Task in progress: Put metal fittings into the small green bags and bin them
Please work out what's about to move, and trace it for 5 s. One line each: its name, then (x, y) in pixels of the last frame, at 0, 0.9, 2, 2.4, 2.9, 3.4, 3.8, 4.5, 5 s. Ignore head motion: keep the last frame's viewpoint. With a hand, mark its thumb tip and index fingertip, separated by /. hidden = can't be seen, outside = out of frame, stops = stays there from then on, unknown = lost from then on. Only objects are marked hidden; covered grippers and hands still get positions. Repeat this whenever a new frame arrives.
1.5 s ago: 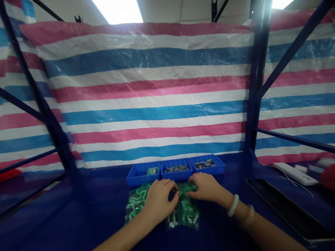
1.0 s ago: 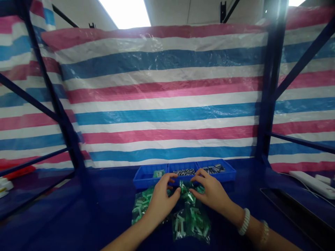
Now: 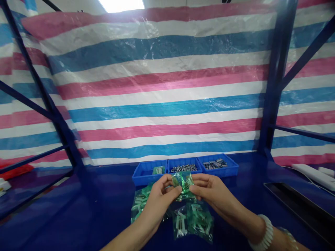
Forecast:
small green bag of fittings: (183, 183) (152, 159) (157, 168) (157, 168) (157, 168) (157, 168) (157, 168) hidden hidden
small green bag of fittings: hidden (194, 196) (194, 194) (185, 180) (179, 189) (185, 195) (181, 186) (162, 167) (158, 168)
left hand: (183, 185)/(180, 186) (151, 160)/(149, 155) (191, 197)/(191, 189) (185, 181)/(177, 175) (182, 188)/(175, 183) (174, 200)/(180, 205) (182, 191)/(178, 186) (161, 164)/(159, 165) (155, 163)/(157, 164)
right hand: (188, 190)/(185, 182) (204, 172)/(194, 167) (200, 188)/(197, 187) (189, 182)/(188, 175) (185, 192)/(188, 191) (197, 184)/(197, 194) (189, 192)/(190, 196) (199, 176)/(195, 185) (200, 175)/(197, 183)

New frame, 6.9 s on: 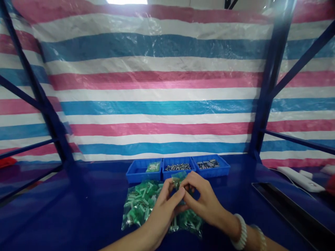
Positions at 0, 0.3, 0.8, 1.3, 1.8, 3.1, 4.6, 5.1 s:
small green bag of fittings: (178, 183) (175, 185) (176, 186) (178, 192) (176, 184) (152, 167) hidden hidden
small green bag of fittings: (191, 221) (191, 221) (191, 221) (191, 221) (191, 221) (188, 218) (180, 191) (154, 159)
left hand: (184, 188)/(181, 183) (179, 183)/(173, 183) (175, 184)/(170, 185) (164, 199)/(174, 203) (175, 185)/(175, 181) (146, 170)/(156, 169) (167, 201)/(173, 205) (150, 158)/(147, 154)
right hand: (185, 187)/(184, 192) (181, 187)/(183, 185) (182, 190)/(184, 187) (194, 191)/(188, 198) (185, 184)/(184, 186) (193, 225)/(185, 199) (196, 192)/(190, 200) (197, 171)/(193, 169)

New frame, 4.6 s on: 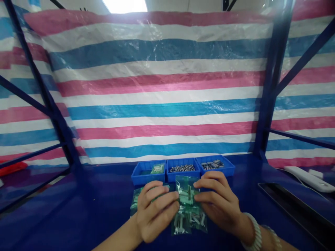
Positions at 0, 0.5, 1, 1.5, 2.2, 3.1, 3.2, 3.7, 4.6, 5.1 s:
small green bag of fittings: (186, 190) (158, 160) (146, 169) (144, 171) (144, 171) (144, 171) (144, 171) hidden hidden hidden
small green bag of fittings: (181, 222) (181, 222) (181, 222) (185, 218) (181, 190) (180, 195) (178, 194) (159, 171) (156, 169) (156, 169)
small green bag of fittings: (198, 220) (198, 220) (198, 220) (198, 220) (198, 220) (198, 220) (198, 220) (198, 220) (191, 205) (180, 191)
left hand: (173, 201)/(180, 205) (155, 159)/(152, 155) (146, 165)/(145, 165) (188, 229)/(187, 207) (179, 191)/(176, 179) (168, 197)/(175, 202) (169, 192)/(173, 194) (154, 164)/(153, 160) (175, 195)/(181, 190) (181, 191)/(175, 192)
right hand: (202, 191)/(196, 200) (202, 171)/(197, 170) (208, 166)/(205, 166) (200, 221)/(194, 203) (183, 197)/(187, 196) (194, 193)/(190, 197) (189, 194)/(189, 195) (184, 191)/(187, 196) (196, 215)/(192, 200) (185, 190)/(183, 183)

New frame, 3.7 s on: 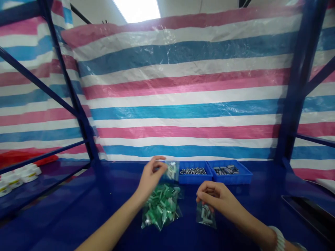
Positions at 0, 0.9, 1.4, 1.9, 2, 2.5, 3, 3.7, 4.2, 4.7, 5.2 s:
small green bag of fittings: (206, 214) (204, 209) (193, 194) (192, 194) (193, 200) (194, 192) (152, 153) hidden hidden hidden hidden
small green bag of fittings: hidden hidden hidden hidden hidden hidden hidden hidden (168, 190) (192, 192) (195, 203)
left hand: (166, 164)/(165, 160) (187, 197)/(193, 192) (193, 193)/(187, 194) (184, 193)/(184, 198) (179, 199)/(185, 207) (187, 198)/(188, 191) (151, 152)/(151, 155) (165, 181)/(165, 177) (163, 198)/(174, 182) (191, 199)/(185, 181) (180, 202)/(187, 210)
right hand: (197, 193)/(199, 199) (209, 219)/(204, 203) (198, 192)/(195, 185) (199, 197)/(201, 197) (204, 198)/(201, 202) (203, 194)/(202, 192) (201, 186)/(200, 183) (199, 196)/(196, 195) (194, 202)/(190, 201) (195, 195)/(196, 195) (206, 197)/(201, 201)

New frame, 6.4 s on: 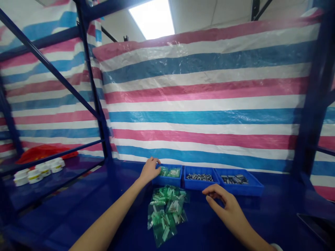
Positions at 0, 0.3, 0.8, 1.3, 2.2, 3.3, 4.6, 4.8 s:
small green bag of fittings: (175, 205) (175, 205) (175, 205) (175, 205) (186, 198) (189, 199) (166, 172) (166, 172)
left hand: (163, 163)/(162, 160) (166, 167)/(166, 162) (170, 166)/(169, 162) (166, 159)/(166, 154) (188, 191)/(184, 190) (179, 203)/(182, 215) (162, 169)/(165, 163) (164, 171)/(170, 165)
right hand: (208, 196)/(204, 195) (210, 193)/(205, 192) (243, 183)/(233, 179) (236, 180)/(227, 176) (189, 197)/(189, 194) (206, 199)/(200, 206) (192, 200)/(189, 196) (191, 212)/(182, 203)

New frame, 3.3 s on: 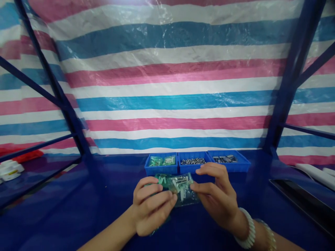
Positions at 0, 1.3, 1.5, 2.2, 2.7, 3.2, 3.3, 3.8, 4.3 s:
small green bag of fittings: (183, 190) (154, 162) (154, 162) (154, 162) (154, 162) (154, 162) (154, 162) (154, 162) hidden
small green bag of fittings: (171, 201) (171, 201) (171, 201) (175, 194) (180, 181) (178, 175) (179, 175) (180, 185) (169, 165)
left hand: (171, 192)/(175, 204) (150, 159)/(152, 153) (152, 161)/(158, 154) (167, 163)/(173, 160) (182, 181)/(177, 179) (179, 177)/(173, 175) (176, 176)/(173, 177) (169, 185)/(175, 193) (164, 163)/(164, 161)
right hand: (198, 183)/(193, 191) (183, 186)/(180, 182) (182, 197)/(173, 190) (182, 194)/(179, 197) (187, 168)/(183, 169) (183, 178)/(182, 172) (185, 177)/(184, 174) (196, 181)/(188, 185) (192, 171)/(186, 163)

